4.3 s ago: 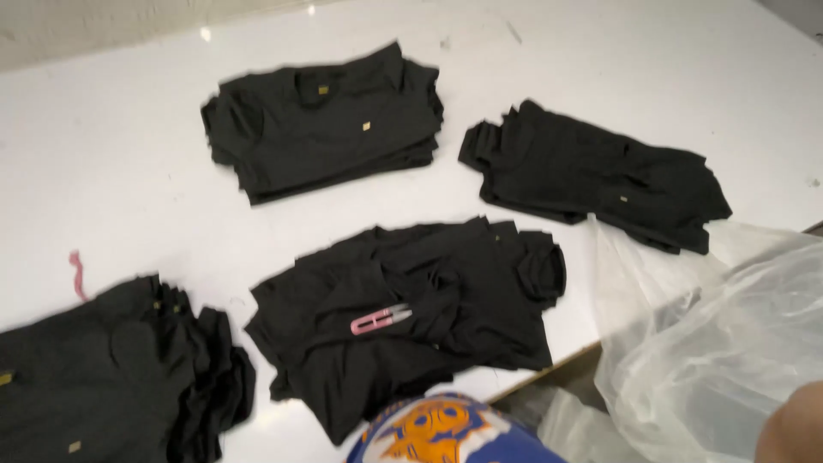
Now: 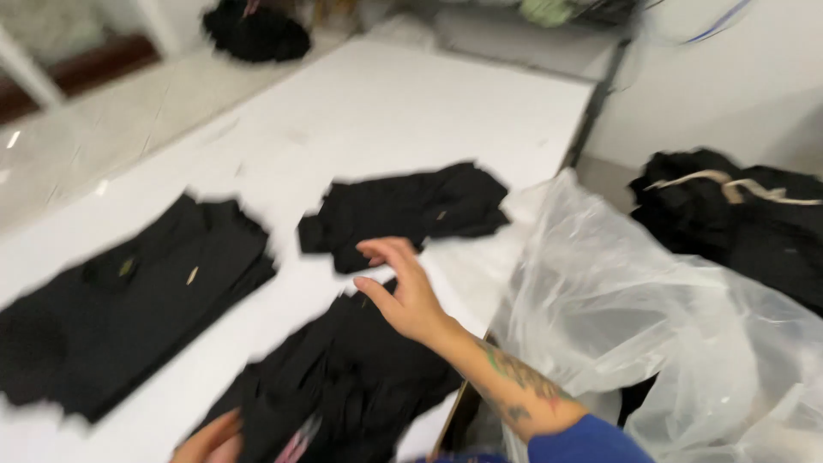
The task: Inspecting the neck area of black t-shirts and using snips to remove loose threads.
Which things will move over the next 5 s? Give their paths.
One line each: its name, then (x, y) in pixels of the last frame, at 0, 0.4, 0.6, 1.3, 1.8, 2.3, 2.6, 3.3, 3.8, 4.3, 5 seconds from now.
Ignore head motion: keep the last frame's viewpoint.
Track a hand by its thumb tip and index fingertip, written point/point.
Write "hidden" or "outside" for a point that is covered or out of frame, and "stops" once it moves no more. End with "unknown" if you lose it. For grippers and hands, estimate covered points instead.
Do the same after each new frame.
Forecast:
pink thread snips: (298, 441) outside outside (219, 433) outside outside outside outside hidden hidden hidden
black t-shirt: (328, 392) (326, 444) (326, 444) (318, 446) outside outside outside (301, 442) outside outside outside
black t-shirt: hidden hidden hidden hidden hidden hidden hidden hidden outside outside (317, 427)
right hand: (358, 282)/(369, 252) (329, 363)/(342, 351) (328, 374)/(327, 364) (309, 410)/(305, 399) (296, 428)/(293, 420) (293, 435)/(295, 400) (305, 418)/(303, 386) (376, 411)/(385, 377) unknown

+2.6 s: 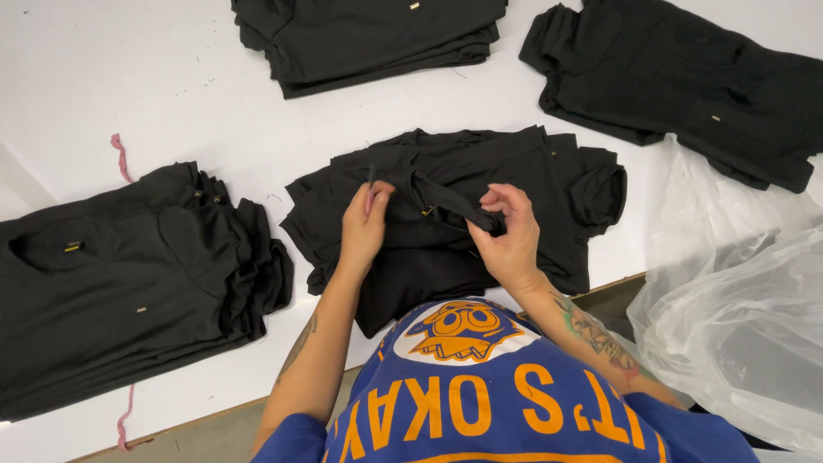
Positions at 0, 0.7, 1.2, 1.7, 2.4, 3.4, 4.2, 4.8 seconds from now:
pink thread snips: (370, 193) (294, 265) outside outside outside hidden (321, 136) (410, 188)
black t-shirt: (431, 251) (435, 222) (385, 285) outside (68, 300) stops
black t-shirt: hidden hidden (325, 225) (325, 225) (448, 220) (479, 192) (433, 226) (433, 236)
left hand: (385, 191)/(391, 187) (316, 265)/(320, 272) (128, 287)/(147, 270) unknown
right hand: (471, 212)/(494, 186) (510, 249)/(531, 229) unknown

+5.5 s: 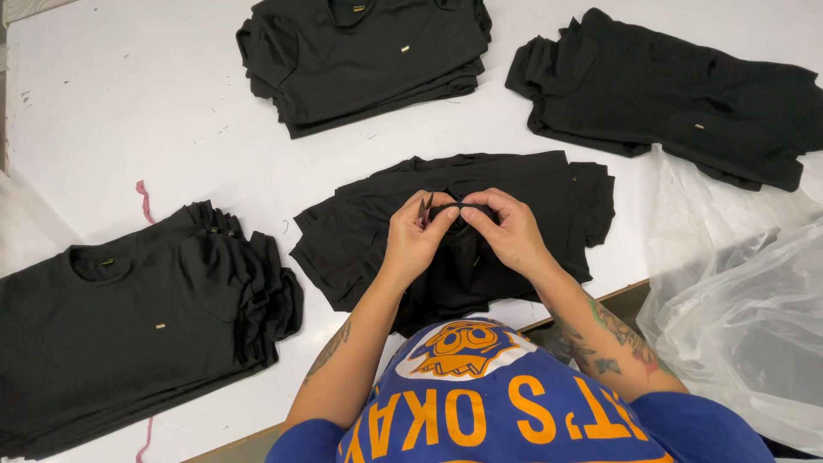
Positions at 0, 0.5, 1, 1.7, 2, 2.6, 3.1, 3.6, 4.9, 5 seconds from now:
pink thread snips: (426, 212) (430, 213) (438, 220) (441, 224) (442, 224) (438, 224) (415, 227) (420, 224) (417, 235) (424, 237)
left hand: (455, 208)/(455, 203) (430, 218)/(438, 192) (432, 225)/(443, 204) (434, 229)/(446, 211) (432, 228)/(445, 213) (434, 227)/(444, 211) (439, 222)/(442, 207) (440, 212)/(440, 207) (432, 225)/(434, 219) (431, 227)/(434, 222)
right hand: (465, 211)/(462, 203) (461, 209)/(454, 202) (454, 220)/(447, 211) (451, 223)/(443, 216) (449, 223)/(441, 215) (446, 225)/(440, 217) (449, 220)/(446, 209) (471, 212)/(465, 215) (444, 222)/(443, 229) (445, 225)/(446, 230)

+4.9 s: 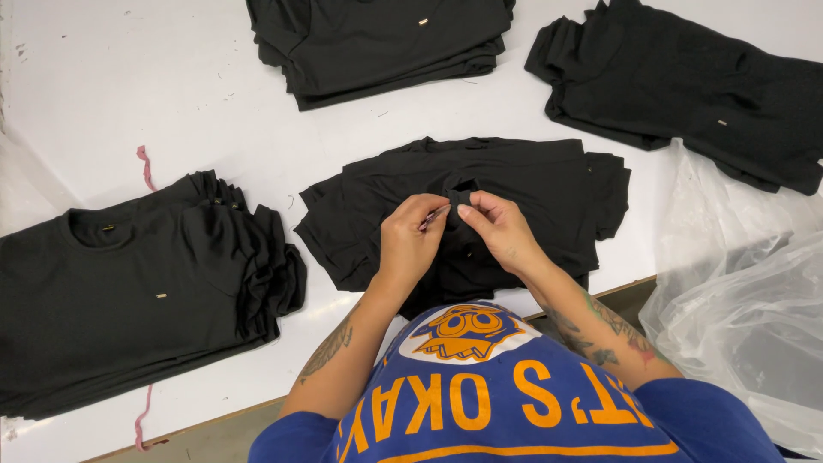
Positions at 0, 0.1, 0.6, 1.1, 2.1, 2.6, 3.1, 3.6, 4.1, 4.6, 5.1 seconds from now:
pink thread snips: (430, 219) (436, 221) (447, 221) (429, 216) (444, 212) (418, 221) (431, 225) (422, 216) (418, 220) (452, 211) (451, 214)
left hand: (445, 209)/(448, 203) (444, 211)/(448, 206) (446, 218)/(446, 215) (443, 214)/(438, 188) (451, 220)/(451, 197) (446, 214)/(441, 204) (444, 219)/(447, 215) (443, 211)/(444, 206) (437, 213)/(439, 209) (448, 223)/(448, 198) (445, 223)/(448, 199)
right hand: (458, 207)/(457, 214) (459, 210)/(459, 215) (462, 202)/(455, 207) (469, 194)/(466, 203) (464, 198)/(464, 213) (463, 197)/(465, 207) (456, 195)/(459, 205) (460, 197)/(462, 207) (466, 191)/(463, 200) (471, 197)/(456, 202) (471, 198)/(459, 204)

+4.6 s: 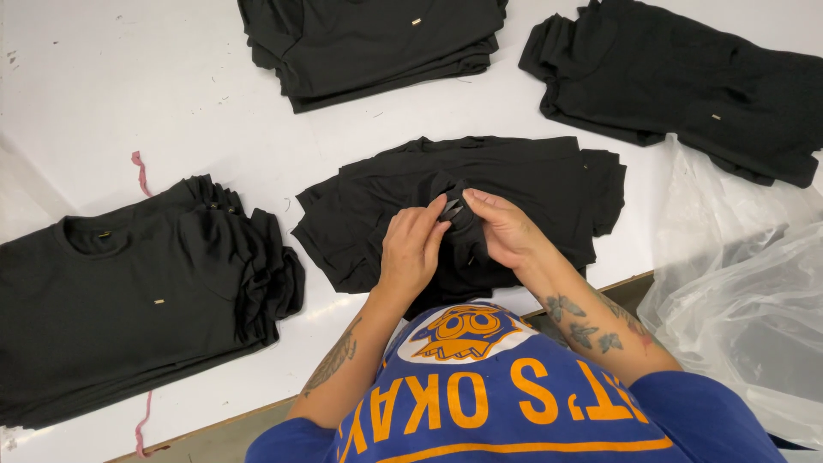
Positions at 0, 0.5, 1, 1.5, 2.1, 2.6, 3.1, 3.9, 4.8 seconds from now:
pink thread snips: (447, 210) (446, 212) (446, 211) (441, 220) (333, 255) (220, 217) (107, 142) (406, 198) (439, 217)
black t-shirt: (460, 255) (460, 258) (461, 256) (469, 251) (445, 210) (483, 206) (475, 100) (379, 41) (379, 41)
left hand: (444, 222)/(443, 197) (441, 222)/(443, 198) (445, 222)/(445, 199) (452, 242)/(456, 211) (360, 251)/(350, 253) (271, 202)/(251, 217) (182, 131)/(172, 133) (415, 199)/(417, 187) (456, 209)/(456, 204)
right hand: (466, 195)/(452, 200) (467, 196)/(455, 203) (463, 198)/(451, 207) (502, 215)/(498, 194) (531, 228)/(562, 224) (654, 162)/(668, 129) (717, 91)/(695, 95) (489, 187)/(493, 184) (479, 207)/(473, 210)

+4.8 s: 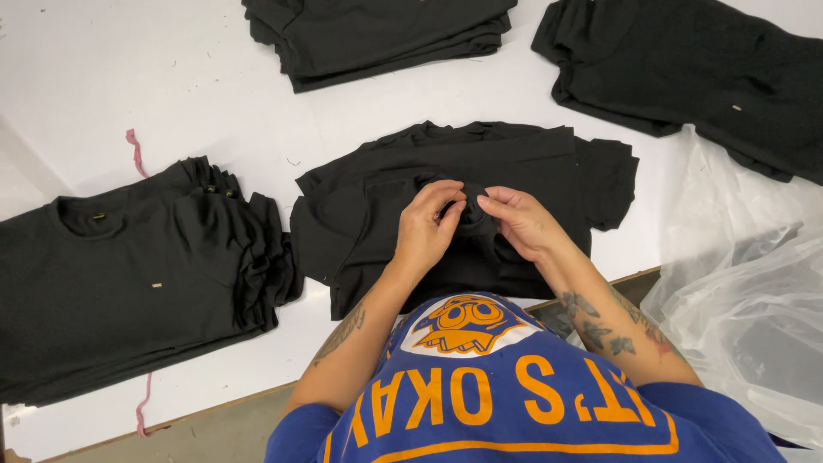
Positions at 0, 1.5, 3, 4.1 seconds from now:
left hand: (462, 201)/(461, 196) (460, 220)/(454, 204) (449, 211)/(448, 206) (442, 224)/(446, 204)
right hand: (484, 199)/(478, 201) (475, 206)/(468, 212) (465, 209)/(464, 200) (462, 215)/(458, 207)

